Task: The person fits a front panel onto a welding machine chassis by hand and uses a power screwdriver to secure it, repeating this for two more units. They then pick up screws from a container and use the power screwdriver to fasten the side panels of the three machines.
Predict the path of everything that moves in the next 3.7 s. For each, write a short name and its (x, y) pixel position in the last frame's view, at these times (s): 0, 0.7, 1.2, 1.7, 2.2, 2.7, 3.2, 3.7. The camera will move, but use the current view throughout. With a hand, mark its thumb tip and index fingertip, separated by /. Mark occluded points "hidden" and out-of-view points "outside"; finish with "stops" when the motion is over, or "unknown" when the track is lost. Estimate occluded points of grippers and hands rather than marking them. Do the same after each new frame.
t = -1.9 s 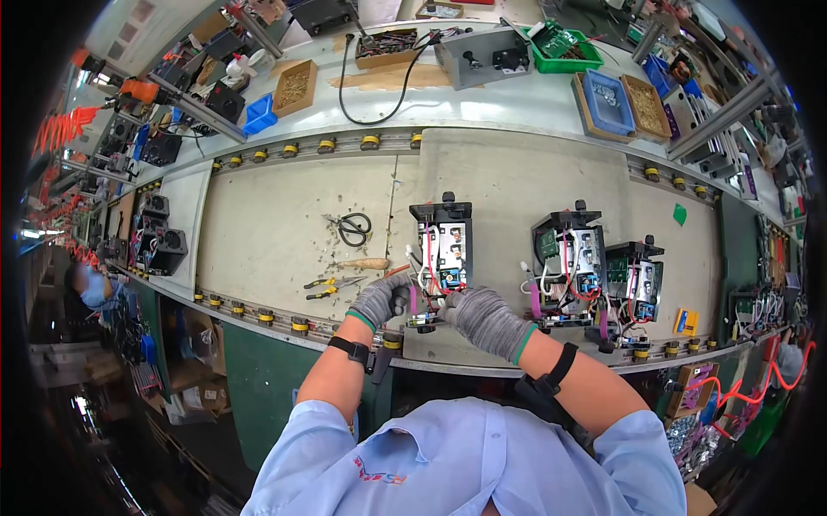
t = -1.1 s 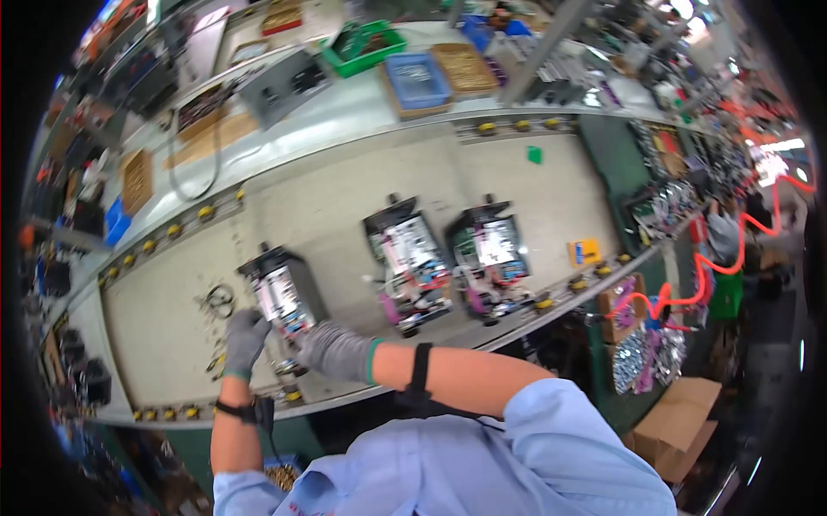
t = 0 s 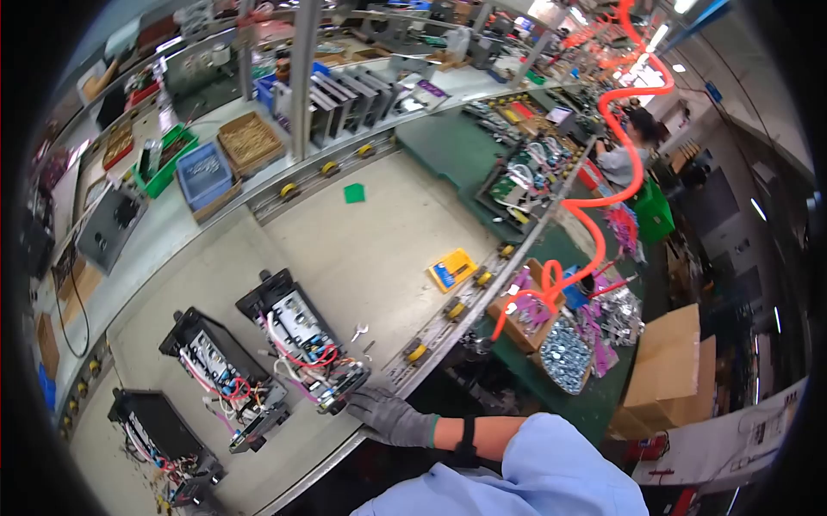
dark grey welding machine: (162, 445) (162, 445) (162, 445) (210, 383) (234, 430) (205, 418) (207, 425) (216, 425)
grey conveyor pallet board: (226, 361) (226, 361) (248, 380) (265, 379) stops
left hand: (161, 486)/(162, 477) (207, 481)/(200, 470) (231, 470)/(224, 473) (255, 463)/(231, 450) (269, 494)/(247, 481) (218, 473)/(202, 454) (232, 471)/(219, 459) (196, 503)/(189, 491)
right hand: (364, 431)/(350, 406) (383, 404)/(386, 390) (356, 463)/(345, 450) (251, 404)/(251, 389) (272, 436)/(274, 439) (215, 433)/(219, 414) (217, 432)/(216, 410) (222, 412)/(215, 394)

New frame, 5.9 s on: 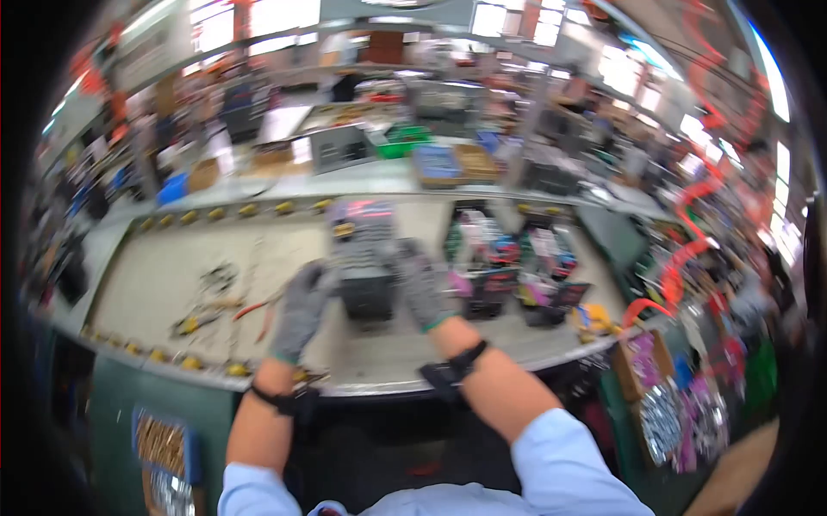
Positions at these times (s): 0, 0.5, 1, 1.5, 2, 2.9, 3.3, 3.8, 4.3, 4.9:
dark grey welding machine: (481, 258) (481, 258) (481, 258) (481, 258) (485, 255) (488, 293) (490, 258) (491, 256) (483, 275) (489, 276)
left hand: (334, 276)/(334, 277) (344, 268)/(342, 281) (346, 269)/(347, 280) (348, 291)/(344, 289) (460, 292)/(460, 298) (473, 334)/(469, 332) (482, 268)/(469, 265) (487, 271)/(474, 271) (503, 328)/(493, 309) (470, 273)/(465, 267)
right hand: (386, 260)/(380, 248) (392, 237)/(400, 248) (392, 235)/(395, 241) (432, 298)/(436, 285) (502, 309)/(506, 291) (522, 326)/(516, 325) (532, 257)/(524, 257) (532, 254)/(521, 243) (538, 257)/(525, 249) (541, 256)/(522, 247)

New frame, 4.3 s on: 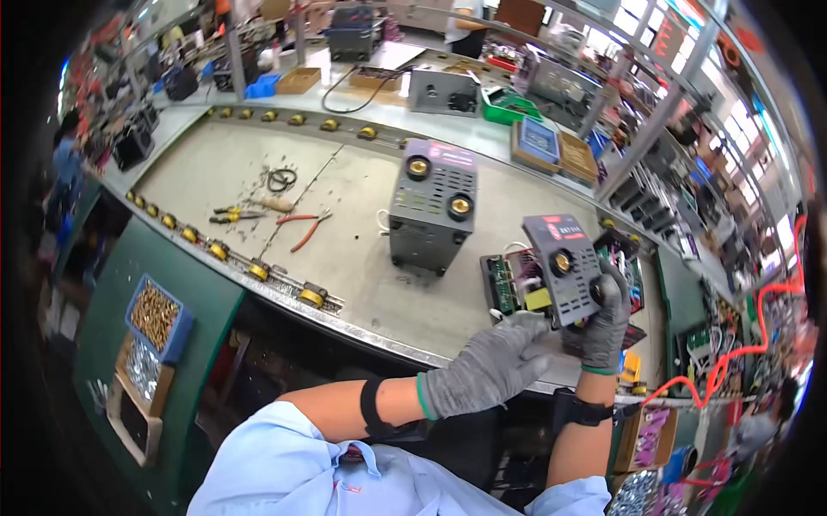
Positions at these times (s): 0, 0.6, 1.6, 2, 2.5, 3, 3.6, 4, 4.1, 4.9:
dark grey welding machine: (545, 273) (544, 277) (523, 258) (525, 258) (514, 246) (417, 210) stops
dark grey welding machine: (619, 316) (619, 316) (619, 316) (619, 316) (619, 316) (619, 316) (592, 293) (554, 276) stops
grey conveyor pallet board: (485, 258) (485, 258) (485, 258) (485, 258) (485, 258) (514, 284) (497, 275) (446, 255) (438, 248) (429, 248)
left hand: (542, 342)/(541, 315) (533, 265)/(531, 257) (492, 290)/(478, 276) (502, 279)/(489, 278) (504, 251)/(494, 260) (496, 361)/(496, 343) (492, 356)/(493, 345) (479, 328)/(479, 314) (475, 308)/(474, 297) (507, 297)/(501, 305)
right hand: (610, 280)/(599, 265) (613, 280)/(597, 262) (568, 280)/(570, 259) (572, 273)/(574, 253) (561, 251)/(572, 239) (585, 368)/(600, 356) (581, 359)/(589, 358) (540, 351)/(550, 349) (532, 353)/(546, 347) (558, 327)/(553, 309)

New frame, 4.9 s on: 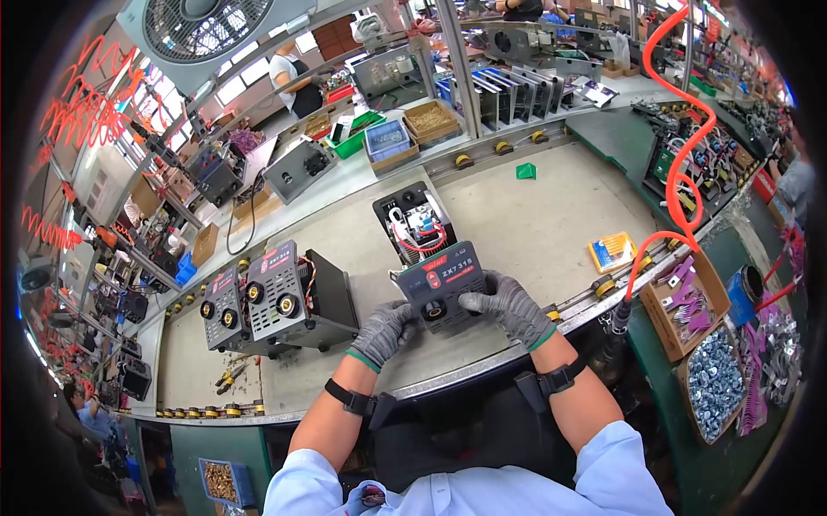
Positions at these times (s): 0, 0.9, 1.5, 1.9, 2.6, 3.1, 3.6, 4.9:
dark grey welding machine: (429, 258) (401, 256) (399, 253) (396, 269) (401, 276) (411, 267) (388, 262) (399, 264)
left hand: (415, 304)/(417, 313) (372, 298)/(388, 323) (390, 307)/(381, 298) (367, 307)/(372, 303) (418, 362)/(399, 332) (370, 327)/(362, 306) (364, 326)/(359, 321) (355, 281)/(366, 292)
right hand: (462, 302)/(463, 281) (413, 246)/(426, 239) (425, 231)/(422, 225) (402, 275)/(416, 240) (439, 242)/(428, 226) (457, 237)/(445, 222) (407, 263)/(409, 247) (401, 247)/(403, 252)

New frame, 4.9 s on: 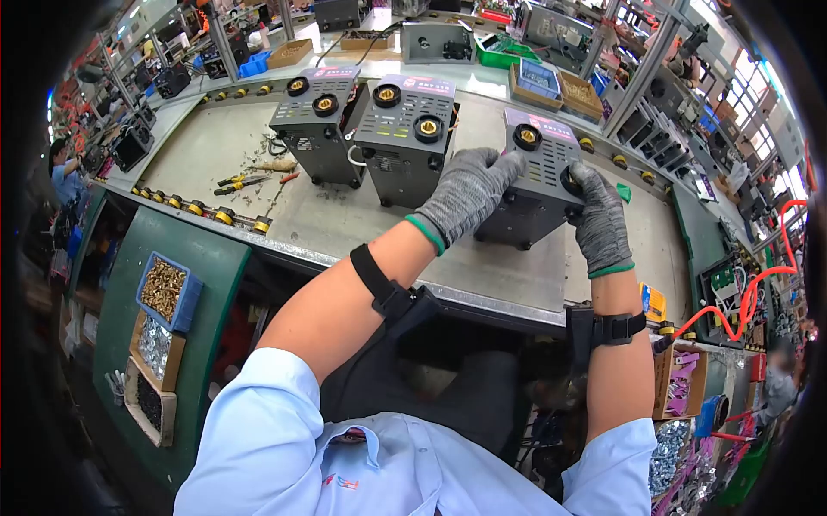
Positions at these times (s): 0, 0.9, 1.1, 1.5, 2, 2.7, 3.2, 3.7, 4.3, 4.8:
silver pneumatic screwdriver: hidden hidden hidden hidden hidden hidden hidden hidden (652, 381) (437, 382)
handful of small black screws: hidden hidden hidden (140, 394) (126, 407) (144, 400) (129, 399) (269, 239) (386, 282) (404, 256)
left hand: (520, 160)/(503, 178) (164, 326)/(164, 319) (146, 383)/(141, 379) (142, 388)/(141, 386) (111, 386)/(117, 386) (146, 391)/(139, 386) (138, 400)/(133, 388) (278, 211)/(295, 225) (395, 264)/(409, 265) (409, 232)/(422, 246)
right hand: (577, 166)/(565, 171) (599, 314)/(608, 288) (594, 343)/(605, 322) (619, 331)/(628, 309) (612, 329)/(621, 308) (605, 329)/(611, 307) (615, 321)/(617, 307) (619, 356)/(635, 341) (672, 367)/(699, 354) (495, 415)/(490, 393)

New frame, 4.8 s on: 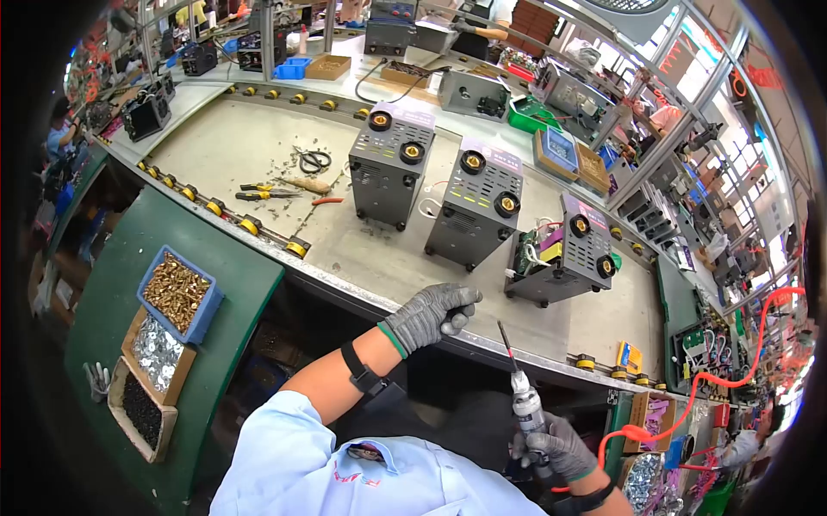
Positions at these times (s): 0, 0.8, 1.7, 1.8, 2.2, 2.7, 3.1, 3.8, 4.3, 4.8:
silver pneumatic screwdriver: (529, 413) (526, 409) (553, 408) (560, 409) (551, 404) (544, 397) (548, 395) (549, 396) (550, 392) (556, 411)
handful of small black screws: (463, 308) (495, 312) hidden hidden hidden hidden hidden hidden hidden hidden
left hand: (472, 289)/(478, 301) (509, 296)/(504, 315) (569, 282)/(540, 292) (571, 263)/(540, 270) (568, 263)/(550, 263) (570, 258)/(560, 268) (570, 258)/(560, 269) (571, 257)/(565, 264) (574, 258)/(566, 264) (506, 290)/(505, 292)
right hand: (538, 439)/(522, 425) (532, 424)/(515, 414) (568, 426)/(530, 411) (575, 420)/(535, 406) (572, 407)/(532, 396) (563, 399)/(524, 387) (577, 392)/(524, 385) (584, 386)/(532, 380) (583, 386)/(531, 380) (580, 422)/(530, 410)

